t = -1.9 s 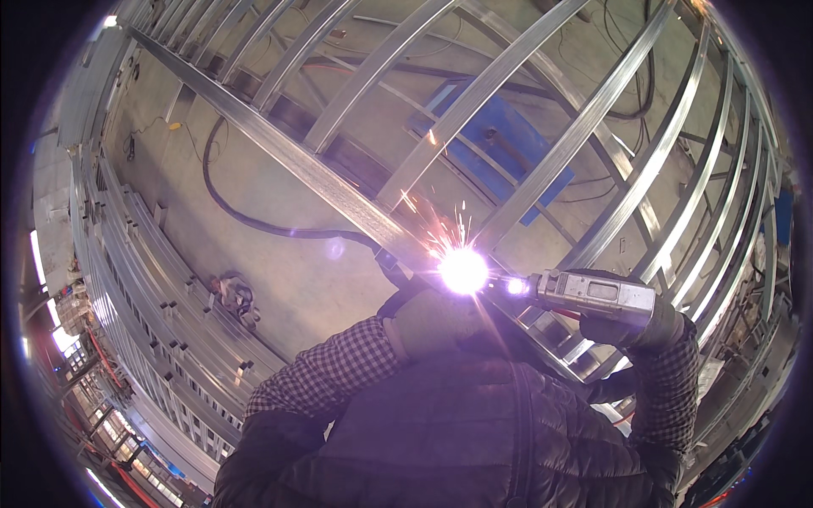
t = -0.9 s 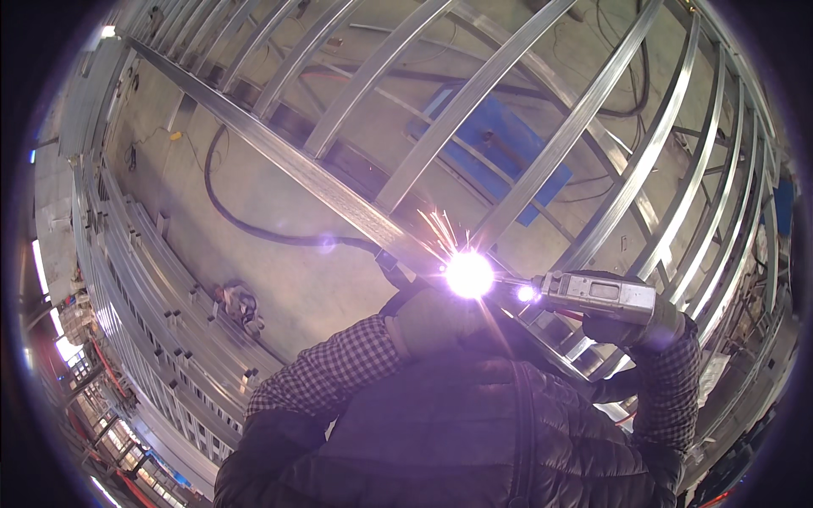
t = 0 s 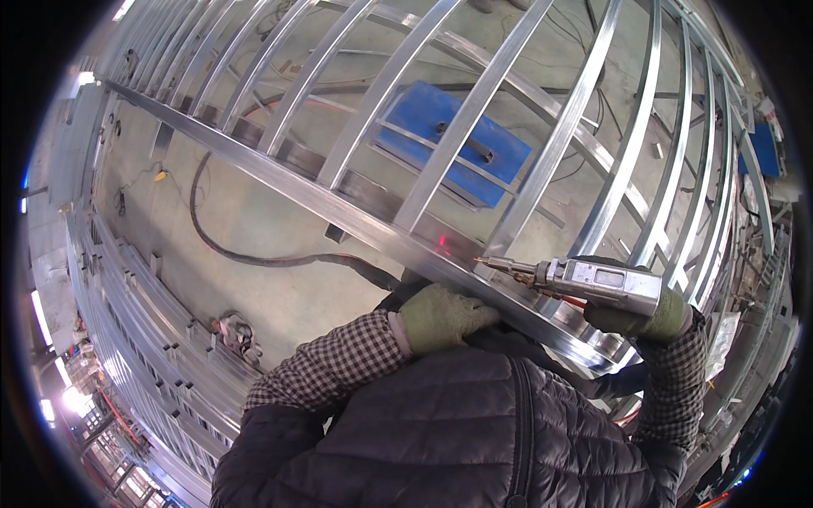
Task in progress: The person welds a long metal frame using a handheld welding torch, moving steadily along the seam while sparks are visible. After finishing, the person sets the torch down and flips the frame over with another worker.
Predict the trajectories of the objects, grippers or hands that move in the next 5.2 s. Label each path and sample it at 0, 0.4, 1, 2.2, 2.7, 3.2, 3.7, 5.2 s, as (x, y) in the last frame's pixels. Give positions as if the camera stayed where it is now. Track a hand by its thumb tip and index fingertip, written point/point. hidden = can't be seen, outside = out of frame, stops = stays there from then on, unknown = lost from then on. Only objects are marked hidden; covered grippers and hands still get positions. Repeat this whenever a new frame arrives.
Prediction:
silver handheld welding torch: (592, 282) (590, 277) (586, 274) (586, 274) (589, 275) (591, 275) (590, 274) (626, 319)
left hand: (483, 347)/(495, 314) (501, 350)/(517, 321) (504, 351)/(517, 321) (492, 335)/(512, 320) (494, 331)/(513, 319) (489, 329)/(502, 321) (495, 339)/(508, 323) (540, 372)/(554, 347)
right hand: (595, 311)/(581, 275) (600, 315)/(584, 274) (591, 306)/(574, 277) (598, 309)/(575, 281) (598, 310)/(577, 281) (599, 310)/(580, 280) (600, 309)/(580, 282) (627, 348)/(620, 319)

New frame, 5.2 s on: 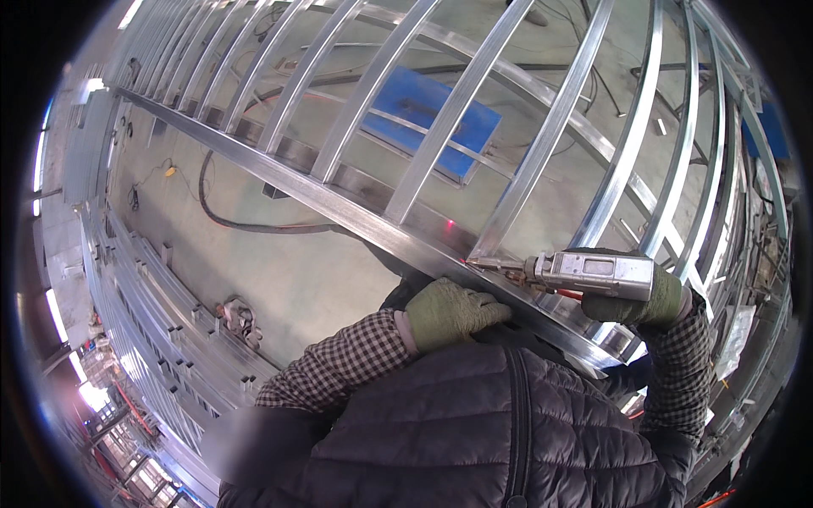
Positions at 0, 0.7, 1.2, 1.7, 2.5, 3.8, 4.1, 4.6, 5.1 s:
silver handheld welding torch: (584, 273) (583, 269) (586, 270) (588, 270) (592, 271) (630, 304) (633, 325) (637, 326) (632, 313)
left hand: (489, 342)/(507, 313) (487, 327)/(507, 311) (486, 321)/(502, 309) (486, 321)/(503, 306) (488, 320)/(507, 298) (509, 362)/(533, 334) (516, 373)/(545, 348) (519, 380)/(552, 355) (543, 371)/(563, 341)
right hand: (590, 312)/(575, 273) (592, 311)/(573, 271) (594, 311)/(575, 276) (594, 310)/(576, 277) (594, 309)/(577, 279) (630, 336)/(622, 300) (631, 361)/(623, 322) (632, 356)/(625, 327) (634, 346)/(622, 317)

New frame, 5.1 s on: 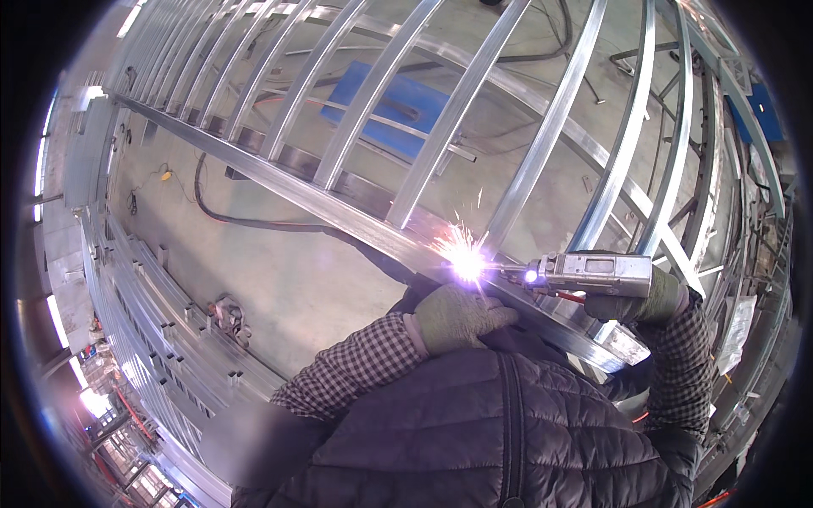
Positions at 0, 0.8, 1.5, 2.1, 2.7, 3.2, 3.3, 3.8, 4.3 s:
silver handheld welding torch: (586, 273) (586, 271) (590, 272) (593, 272) (599, 286) (635, 323) (638, 326) (632, 316) (635, 314)
left hand: (495, 347)/(515, 313) (494, 339)/(508, 314) (502, 338)/(516, 312) (503, 338)/(517, 311) (495, 345)/(518, 315) (511, 365)/(547, 344) (524, 368)/(558, 347) (536, 376)/(558, 343) (538, 373)/(566, 350)
right hand: (592, 312)/(573, 278) (593, 307)/(575, 280) (598, 309)/(576, 277) (598, 310)/(577, 281) (603, 324)/(584, 294) (626, 358)/(621, 316) (632, 360)/(627, 320) (637, 350)/(622, 314) (635, 340)/(624, 329)

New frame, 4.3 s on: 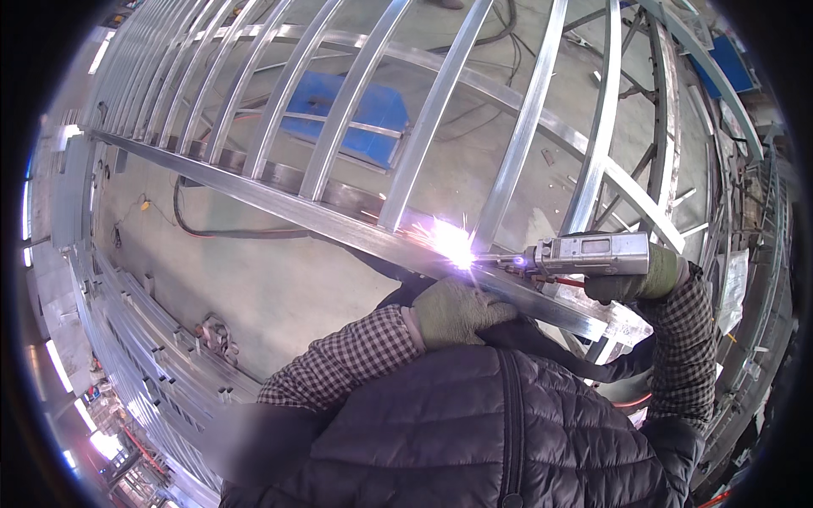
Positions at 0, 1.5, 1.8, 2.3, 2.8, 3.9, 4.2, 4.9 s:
silver handheld welding torch: (583, 254) (582, 252) (585, 255) (589, 258) (589, 260) (636, 292) stops
left hand: (491, 340)/(518, 311) (502, 335)/(499, 284) (500, 327)/(495, 287) (508, 326)/(505, 299) (515, 331)/(510, 304) (534, 354)/(563, 328) (532, 355)/(562, 326) (554, 340)/(567, 325)
right hand: (589, 284)/(575, 274) (590, 291)/(565, 253) (592, 293)/(567, 254) (599, 294)/(570, 264) (596, 296)/(572, 262) (639, 323)/(623, 290) stops

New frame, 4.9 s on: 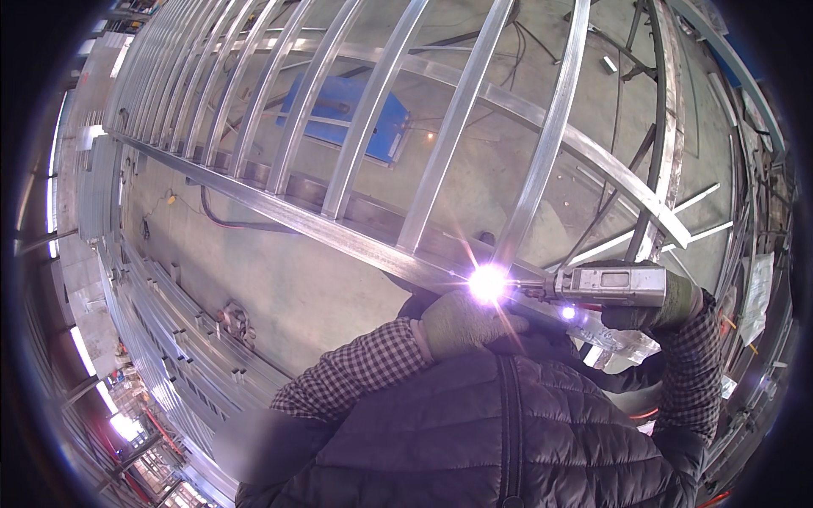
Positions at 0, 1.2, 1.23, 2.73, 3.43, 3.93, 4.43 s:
silver handheld welding torch: (605, 287) (610, 291) (610, 291) (617, 296) (707, 324) (732, 401) (735, 360)
left hand: (508, 336)/(524, 321) (515, 332)/(523, 322) (514, 332)/(523, 323) (494, 353)/(524, 322) (447, 356)/(480, 329) (433, 330)/(444, 311) (443, 324)/(451, 307)
right hand: (607, 323)/(585, 281) (611, 328)/(593, 292) (611, 328)/(593, 293) (620, 330)/(603, 295) (687, 345)/(684, 328) (711, 394)/(706, 382) (720, 356)/(718, 351)

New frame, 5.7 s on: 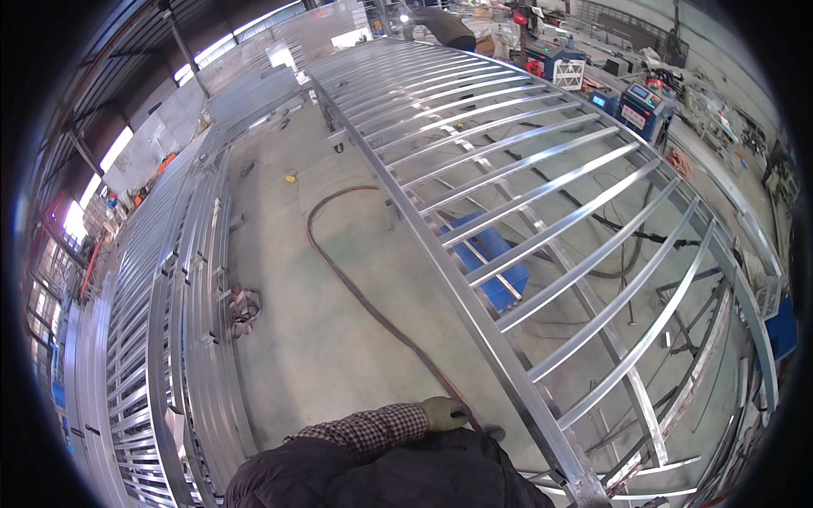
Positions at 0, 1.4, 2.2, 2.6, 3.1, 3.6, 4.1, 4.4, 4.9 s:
left hand: (466, 420)/(467, 414) (311, 413)/(316, 418) (273, 336)/(275, 342) (264, 281)/(266, 287) (269, 263)/(271, 272) (274, 215)/(275, 223) (287, 197)/(287, 203) (288, 177)/(289, 184) (283, 164)/(283, 169)
right hand: (643, 502)/outside (373, 284)/(379, 280) (372, 278)/(372, 282) (355, 258)/(359, 263) (333, 200)/(337, 205) (350, 114)/(352, 118) (360, 119)/(362, 122) (354, 112)/(354, 114) (330, 96)/(330, 97)

